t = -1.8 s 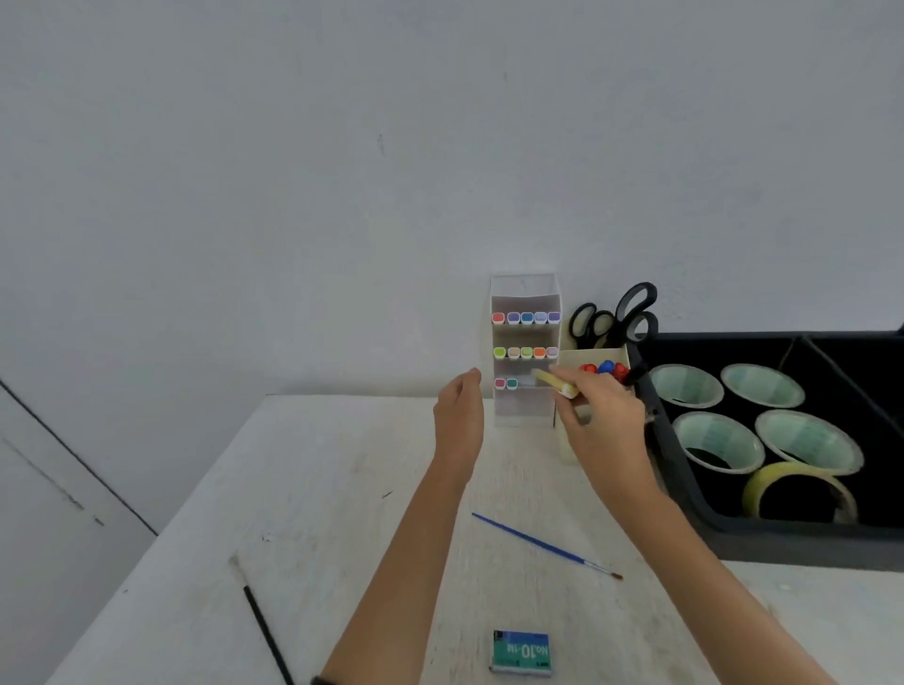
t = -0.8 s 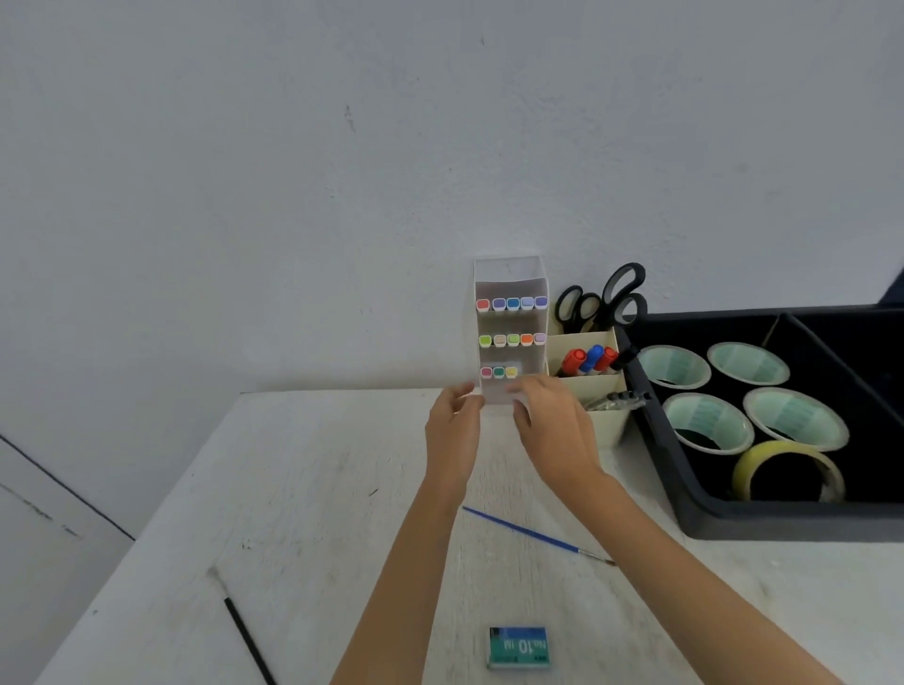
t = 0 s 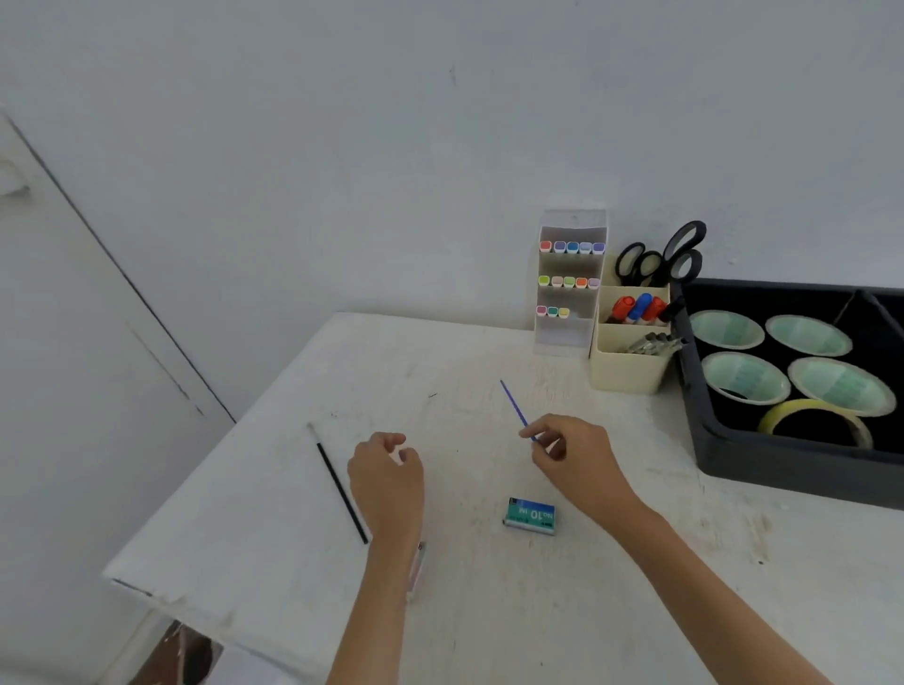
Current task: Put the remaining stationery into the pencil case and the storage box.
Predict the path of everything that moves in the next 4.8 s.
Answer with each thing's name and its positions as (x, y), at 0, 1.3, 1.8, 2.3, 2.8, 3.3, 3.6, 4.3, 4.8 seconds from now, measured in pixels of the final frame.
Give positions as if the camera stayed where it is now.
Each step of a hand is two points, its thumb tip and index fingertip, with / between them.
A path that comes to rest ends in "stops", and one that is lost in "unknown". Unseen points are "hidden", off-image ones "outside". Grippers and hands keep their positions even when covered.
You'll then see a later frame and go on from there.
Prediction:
blue paintbrush: (534, 431) (681, 209) (661, 229) hidden hidden hidden hidden hidden hidden
black paintbrush with pale bristles: (338, 484) (633, 207) (658, 225) hidden hidden hidden hidden hidden hidden
thin black paintbrush: hidden hidden hidden hidden outside outside outside (725, 248) (652, 216)
left hand: (399, 450)/(400, 436) (642, 221)/(634, 204) (641, 228)/(659, 224) (645, 243)/(649, 204) (833, 325)/(875, 311) outside (898, 471)/outside (542, 267)/(557, 247) (539, 261)/(554, 267)
right hand: (533, 442)/(520, 430) (678, 205)/(682, 191) (660, 217)/(657, 220) (655, 231)/(672, 220) (891, 349)/(878, 343) outside (892, 593)/(882, 564) (670, 282)/(678, 266) (634, 249)/(637, 242)

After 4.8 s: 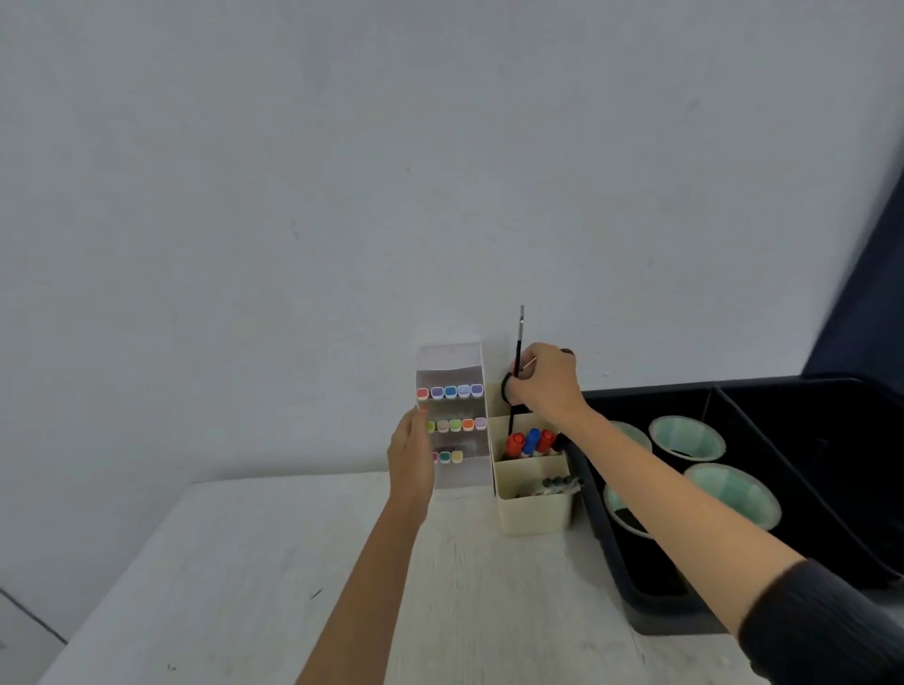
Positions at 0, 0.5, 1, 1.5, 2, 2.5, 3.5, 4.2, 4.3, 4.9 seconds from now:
thin black paintbrush: (517, 370) (486, 355) hidden hidden hidden hidden hidden hidden hidden hidden
green and blue staple box: outside outside outside outside outside outside (448, 475) stops
small white and red box: hidden hidden hidden hidden outside outside (380, 528) (445, 498) (451, 489) (458, 473)
left hand: (418, 411)/(436, 411) (416, 414)/(434, 415) (408, 441)/(396, 427) outside/(358, 661) outside outside (396, 551)/(379, 509) (434, 523)/(427, 479) (421, 511)/(420, 474) (428, 498)/(424, 491)
right hand: (512, 382)/(514, 374) (487, 360)/(491, 364) (502, 384)/(500, 352) (433, 650)/(422, 648) outside outside (454, 487)/(450, 468) (451, 504)/(467, 491) (455, 495)/(472, 486) (463, 473)/(461, 473)

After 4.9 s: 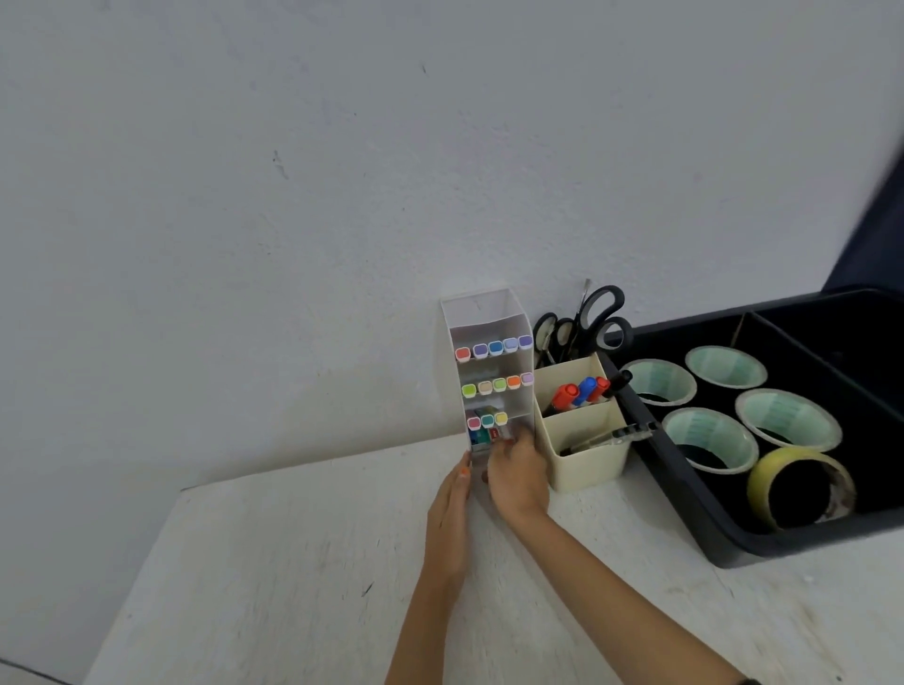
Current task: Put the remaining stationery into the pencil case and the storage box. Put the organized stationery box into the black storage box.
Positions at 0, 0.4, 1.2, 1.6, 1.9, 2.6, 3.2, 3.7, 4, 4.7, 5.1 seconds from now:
small white and red box: (501, 435) (540, 452) hidden hidden hidden hidden hidden hidden hidden hidden hidden
left hand: (476, 467)/(460, 459) (598, 528)/(631, 525) outside outside outside outside outside outside outside outside outside
right hand: (502, 434)/(497, 434) (660, 540)/(628, 546) outside outside outside outside outside outside outside outside outside

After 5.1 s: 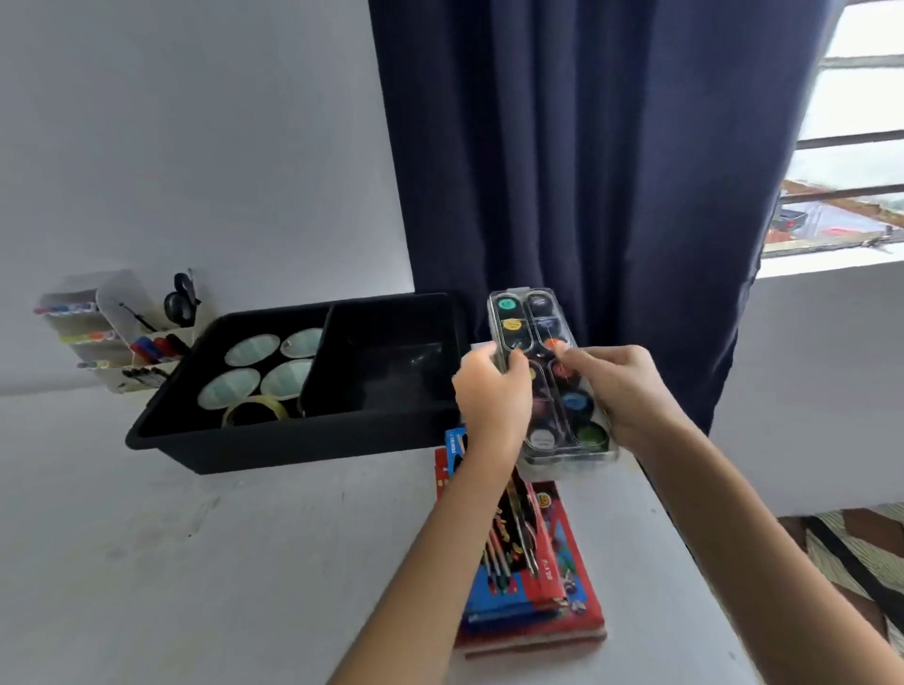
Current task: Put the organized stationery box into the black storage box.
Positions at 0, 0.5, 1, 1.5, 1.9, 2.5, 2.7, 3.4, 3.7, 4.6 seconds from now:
blue and red watercolour box: (506, 537) (506, 537) (506, 537) (506, 537) (506, 537) (507, 510) (505, 490) (418, 354) (424, 364) (415, 374)
clear paint palette case: (548, 376) (386, 361) (384, 378) (369, 381) (364, 369) stops
left hand: (514, 347)/(525, 356) (364, 343)/(372, 349) (363, 371)/(368, 367) (320, 349)/(315, 344) (386, 356)/(395, 339) (471, 492)/(463, 496) (468, 475)/(457, 469) (396, 350)/(401, 357) (409, 369)/(412, 375) (388, 352)/(401, 342)
right hand: (553, 345)/(547, 369) (390, 337)/(405, 335) (384, 364)/(395, 369) (365, 367)/(379, 367) (428, 346)/(407, 344) (521, 483)/(521, 482) (526, 465)/(529, 454) (428, 336)/(428, 342) (428, 348)/(436, 348) (433, 350)/(419, 340)

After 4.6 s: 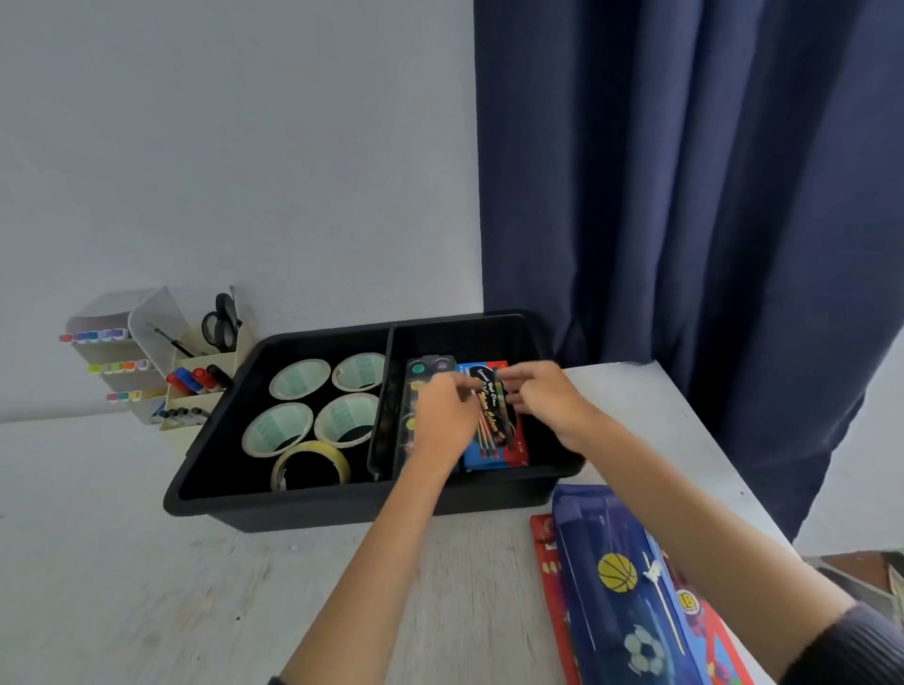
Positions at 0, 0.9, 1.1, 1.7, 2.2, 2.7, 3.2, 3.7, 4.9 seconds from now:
blue sports-print pencil case: (629, 614) (619, 618) (636, 633) (563, 438) (489, 402) (488, 405) (515, 422) stops
red colour pencil box: (699, 628) (699, 628) (699, 628) (699, 628) (699, 628) (699, 628) (699, 628) (639, 645) (469, 402)
left hand: (466, 392)/(478, 378) (620, 618)/(602, 620) (642, 630)/(614, 621) (553, 426)/(540, 420) (478, 401)/(469, 405) (471, 405)/(461, 395) (515, 469)/(527, 454) (593, 631)/(578, 628) (440, 424)/(438, 426)
right hand: (519, 389)/(499, 375) (650, 611)/(655, 587) (676, 641)/(664, 629) (583, 424)/(583, 404) (496, 385)/(505, 381) (498, 401)/(501, 382) (624, 442)/(596, 430) (714, 631)/(705, 600) (500, 393)/(505, 389)

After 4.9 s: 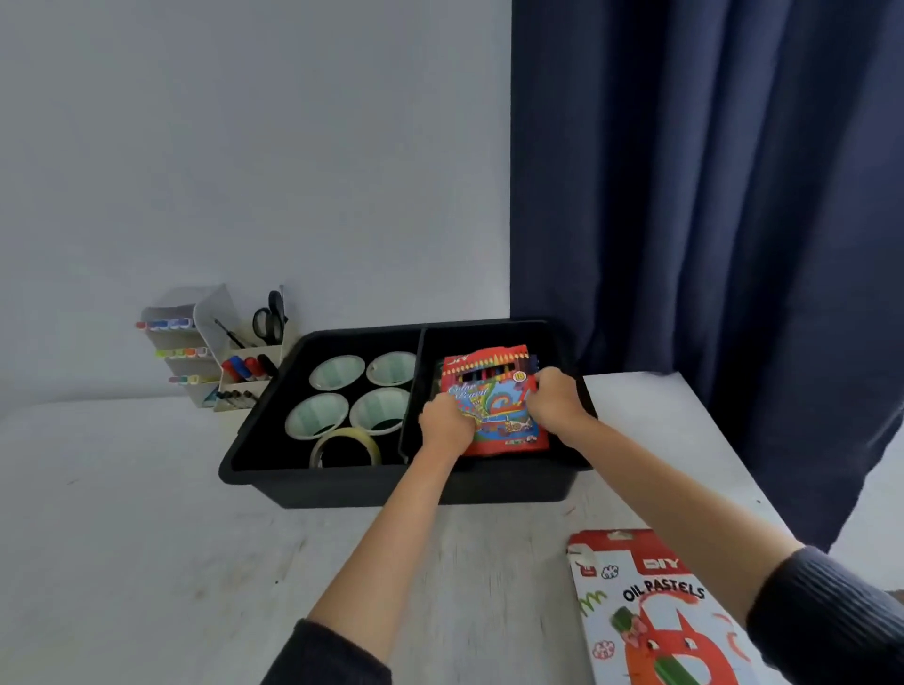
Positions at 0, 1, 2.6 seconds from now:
white oil pastels box: (664, 628) (664, 628) (497, 385)
left hand: (465, 419)/(463, 420) (478, 427)/(485, 414) (469, 391)/(474, 386)
right hand: (523, 393)/(528, 390) (584, 391)/(564, 385) (531, 377)/(543, 364)

